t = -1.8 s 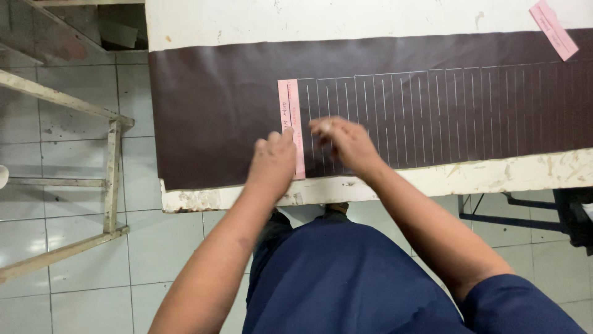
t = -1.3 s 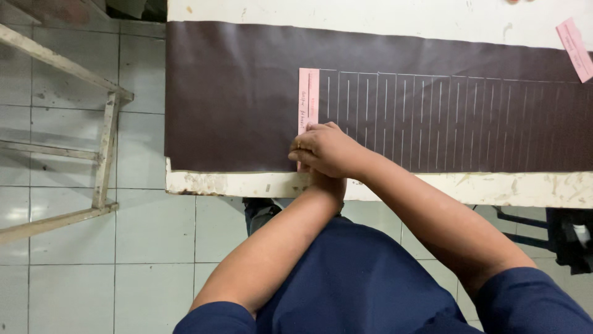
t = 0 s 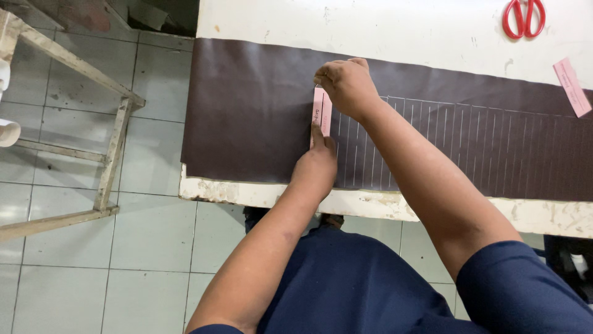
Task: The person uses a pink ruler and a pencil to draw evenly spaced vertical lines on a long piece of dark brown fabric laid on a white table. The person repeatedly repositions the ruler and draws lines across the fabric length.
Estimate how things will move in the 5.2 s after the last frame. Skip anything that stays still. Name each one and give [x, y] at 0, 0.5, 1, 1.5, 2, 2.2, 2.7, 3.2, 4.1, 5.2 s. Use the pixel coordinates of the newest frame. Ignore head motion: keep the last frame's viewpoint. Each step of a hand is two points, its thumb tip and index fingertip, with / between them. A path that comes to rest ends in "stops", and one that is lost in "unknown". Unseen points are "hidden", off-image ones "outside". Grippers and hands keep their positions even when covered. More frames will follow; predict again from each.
pink slotted paper ruler: [321, 125] [322, 137] [321, 139] [320, 139] [328, 143] [332, 145] [329, 146] [419, 146] [404, 144] [364, 136]
thin gold marking pencil: [320, 79] [330, 89] [323, 130] [314, 179] [386, 179] [456, 190] hidden hidden [491, 208] hidden
long dark brown fabric: [408, 128] [408, 128] [408, 128] [408, 128] [408, 128] [434, 135] [432, 139] [447, 134] [447, 133] [433, 128]
left hand: [325, 158]/[322, 142] [315, 163]/[314, 140] [314, 173]/[315, 131] [308, 181]/[310, 144] [314, 184]/[316, 149] [318, 184]/[317, 163] [320, 177]/[304, 154] [413, 185]/[394, 155] [404, 179]/[392, 150] [349, 180]/[357, 156]
right hand: [316, 78]/[318, 81] [332, 84]/[332, 82] [323, 135]/[325, 135] [320, 180]/[320, 179] [385, 184]/[384, 178] [457, 192]/[456, 182] [530, 194]/[546, 183] outside [488, 211]/[494, 200] [455, 196]/[462, 185]

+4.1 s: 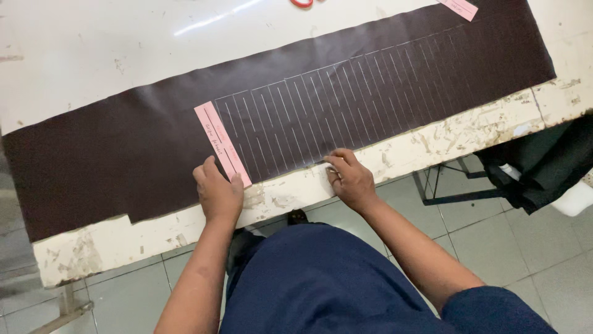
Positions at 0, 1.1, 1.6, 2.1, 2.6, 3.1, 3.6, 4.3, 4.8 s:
pink slotted paper ruler: [222, 145] [180, 155] [179, 154] [185, 154] [194, 148] [195, 148] [195, 147] [196, 148] [209, 144]
thin gold marking pencil: [329, 168] hidden hidden hidden hidden [247, 185] [251, 182] [252, 181] [247, 171]
left hand: [238, 176]/[211, 156] [182, 201]/[183, 175] [188, 201]/[181, 174] [188, 201]/[184, 173] [204, 197]/[194, 166] [204, 196]/[196, 166] [205, 195]/[195, 165] [201, 194]/[195, 166] [212, 193]/[209, 163]
right hand: [329, 172]/[328, 160] [287, 172]/[288, 160] [269, 176]/[268, 163] [253, 184]/[252, 166] [245, 190]/[244, 179] [244, 187]/[243, 184] [243, 186]/[243, 182] [244, 185]/[243, 181] [251, 174]/[240, 168]

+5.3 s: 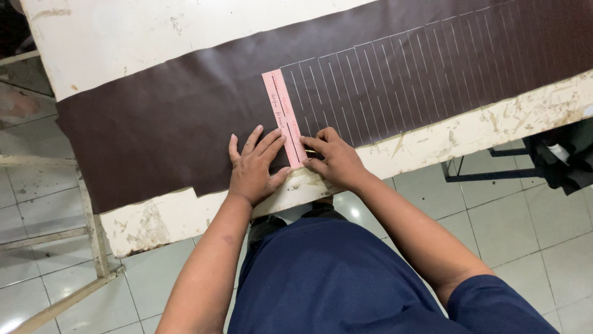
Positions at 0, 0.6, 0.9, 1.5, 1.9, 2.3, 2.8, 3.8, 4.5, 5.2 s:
pink slotted paper ruler: [285, 119] [286, 117] [285, 118] [285, 117] [284, 117] [285, 118] [285, 116] [285, 115] [288, 109] [282, 105]
thin gold marking pencil: [311, 152] [312, 151] [312, 151] [312, 148] [312, 148] [312, 150] [311, 149] [311, 138] [284, 147] [258, 59]
left hand: [289, 171]/[284, 139] [289, 169]/[284, 135] [288, 169]/[282, 136] [289, 169]/[283, 136] [290, 168]/[282, 135] [290, 168]/[283, 134] [289, 167]/[282, 134] [291, 164]/[287, 139] [328, 156]/[314, 137] [298, 132]/[292, 119]
right hand: [306, 163]/[302, 138] [313, 157]/[301, 136] [315, 158]/[301, 137] [322, 155]/[300, 137] [320, 154]/[300, 136] [310, 163]/[300, 137] [309, 162]/[300, 136] [312, 153]/[304, 135] [283, 156]/[283, 153] [255, 61]/[259, 60]

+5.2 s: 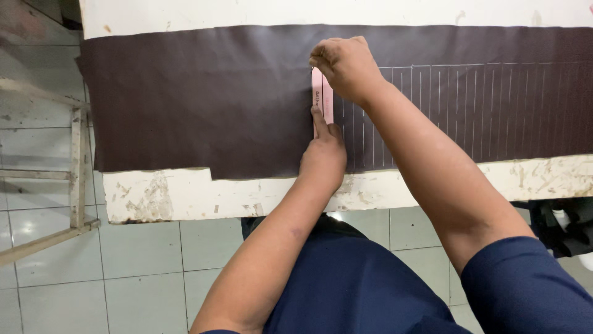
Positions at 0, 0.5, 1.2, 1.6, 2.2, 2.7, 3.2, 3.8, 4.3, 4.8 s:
pink slotted paper ruler: [323, 111] [323, 113] [323, 124] [322, 126] [319, 128] [301, 128] stops
thin gold marking pencil: [315, 58] [335, 56] [325, 112] [330, 133] [350, 144] [335, 155] stops
left hand: [333, 144]/[329, 128] [326, 142]/[322, 120] [317, 161]/[315, 130] [313, 174]/[314, 132] [311, 175]/[311, 128] [293, 174]/[294, 131] [294, 170]/[296, 127] [293, 169]/[297, 127] [292, 169]/[295, 128] [295, 170]/[302, 133]
right hand: [311, 59]/[315, 60] [334, 55]/[335, 54] [324, 115]/[327, 114] [329, 135]/[328, 133] [344, 147]/[332, 149] [330, 160]/[315, 157] [328, 161]/[317, 158] stops

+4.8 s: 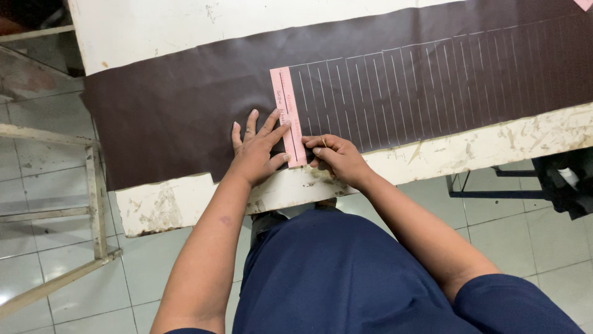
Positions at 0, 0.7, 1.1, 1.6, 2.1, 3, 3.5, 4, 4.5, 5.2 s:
pink slotted paper ruler: [288, 117] [291, 113] [294, 113] [284, 104] [284, 104] [286, 115] [285, 115] [283, 117] [259, 131] [265, 125]
thin gold marking pencil: [323, 142] [283, 148] [281, 148] [265, 58] [285, 52] [281, 102] [289, 139] [332, 154] [328, 174] [288, 141]
left hand: [289, 159]/[290, 125] [328, 148]/[317, 131] [326, 146]/[315, 132] [303, 119]/[276, 99] [297, 127]/[294, 115] [283, 144]/[279, 123] [282, 145]/[278, 126] [284, 130]/[292, 119] [256, 121]/[243, 110] [264, 157]/[255, 111]
right hand: [317, 150]/[307, 148] [280, 155]/[282, 152] [279, 155]/[281, 152] [261, 58]/[265, 60] [280, 47]/[283, 48] [278, 104]/[284, 105] [293, 145]/[292, 143] [324, 155]/[326, 158] [331, 172]/[323, 169] [282, 154]/[276, 128]

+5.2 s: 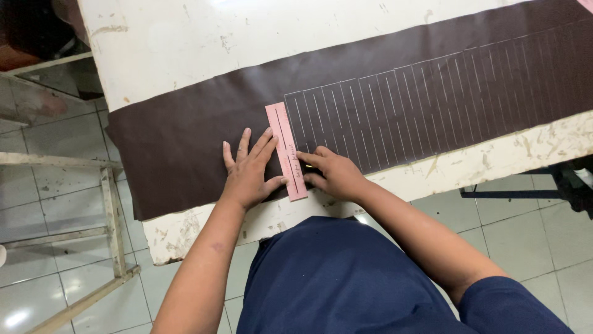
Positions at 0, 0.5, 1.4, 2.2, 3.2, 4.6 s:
pink slotted paper ruler: [286, 151] [287, 148] [285, 147] [286, 144] [287, 145] [293, 132]
thin gold marking pencil: [310, 166] [308, 169] [309, 169] [308, 168] [308, 169] [279, 162]
left hand: [287, 182]/[276, 138] [287, 176]/[276, 134] [287, 179]/[277, 136] [288, 177]/[276, 134] [288, 178]/[286, 144] [331, 166]/[324, 148]
right hand: [305, 179]/[297, 153] [307, 199]/[296, 151] [304, 185]/[298, 153] [314, 178]/[297, 152] [306, 185]/[297, 151] [286, 171]/[284, 174]

